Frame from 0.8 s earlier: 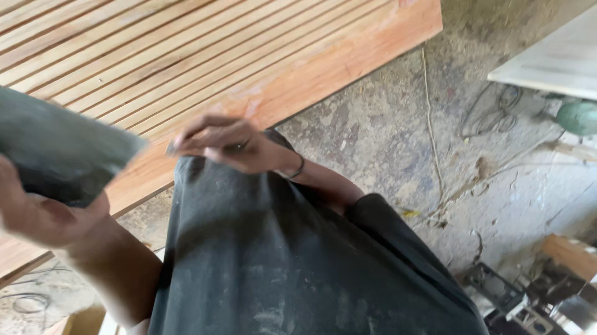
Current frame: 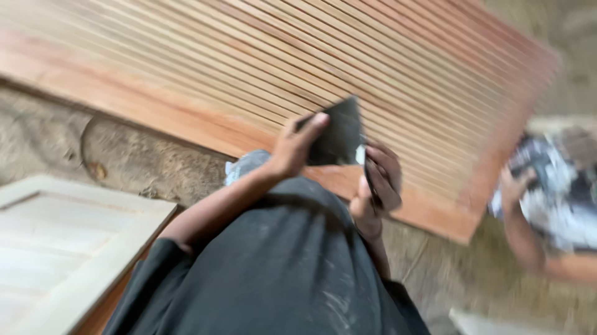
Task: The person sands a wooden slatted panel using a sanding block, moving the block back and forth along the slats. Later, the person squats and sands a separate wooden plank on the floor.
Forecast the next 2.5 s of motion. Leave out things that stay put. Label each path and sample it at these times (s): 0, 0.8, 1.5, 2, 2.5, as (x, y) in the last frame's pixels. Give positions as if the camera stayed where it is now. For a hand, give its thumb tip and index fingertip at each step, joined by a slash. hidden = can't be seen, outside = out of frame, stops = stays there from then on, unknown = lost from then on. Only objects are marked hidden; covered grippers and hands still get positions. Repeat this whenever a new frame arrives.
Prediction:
wide dark putty scraper: (335, 135) (333, 129) (292, 122) (315, 143) (297, 149)
narrow dark putty scraper: (371, 181) (359, 162) (358, 140) (395, 139) (354, 136)
left hand: (320, 113)/(330, 115) (321, 117)/(339, 122) (268, 110)/(276, 109) (320, 121)/(331, 119) (290, 119)/(294, 129)
right hand: (368, 174)/(368, 155) (362, 171)/(351, 161) (355, 146)/(345, 131) (398, 121)/(408, 113) (334, 128)/(375, 119)

